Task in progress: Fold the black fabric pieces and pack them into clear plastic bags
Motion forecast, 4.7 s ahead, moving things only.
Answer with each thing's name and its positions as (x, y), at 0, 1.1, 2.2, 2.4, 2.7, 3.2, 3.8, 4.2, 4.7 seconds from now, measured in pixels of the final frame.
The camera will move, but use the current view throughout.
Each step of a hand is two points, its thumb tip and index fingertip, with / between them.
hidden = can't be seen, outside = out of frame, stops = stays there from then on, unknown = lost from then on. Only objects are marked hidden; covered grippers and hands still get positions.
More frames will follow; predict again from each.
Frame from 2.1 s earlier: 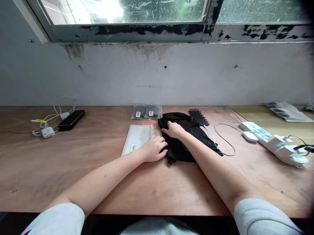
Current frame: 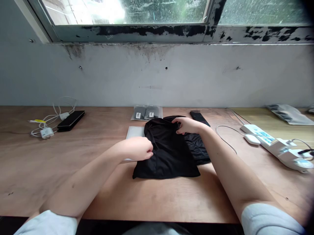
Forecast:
black fabric piece: (166, 149) (156, 153) (161, 137) (165, 129) (164, 129) (168, 127) (169, 128) (169, 129) (163, 130)
left hand: (153, 154)/(150, 159) (150, 166)/(143, 166) (149, 143)/(158, 134) (146, 129)/(149, 124) (143, 126)/(142, 120) (154, 137)/(156, 129) (154, 136)/(157, 130) (154, 135)/(155, 125) (156, 139)/(160, 131)
right hand: (179, 133)/(171, 123) (164, 122)/(165, 115) (181, 115)/(181, 113) (187, 119)/(187, 117) (185, 120)/(186, 119) (189, 119)/(191, 118) (185, 121)/(187, 117) (182, 116)/(182, 109) (164, 129)/(166, 128)

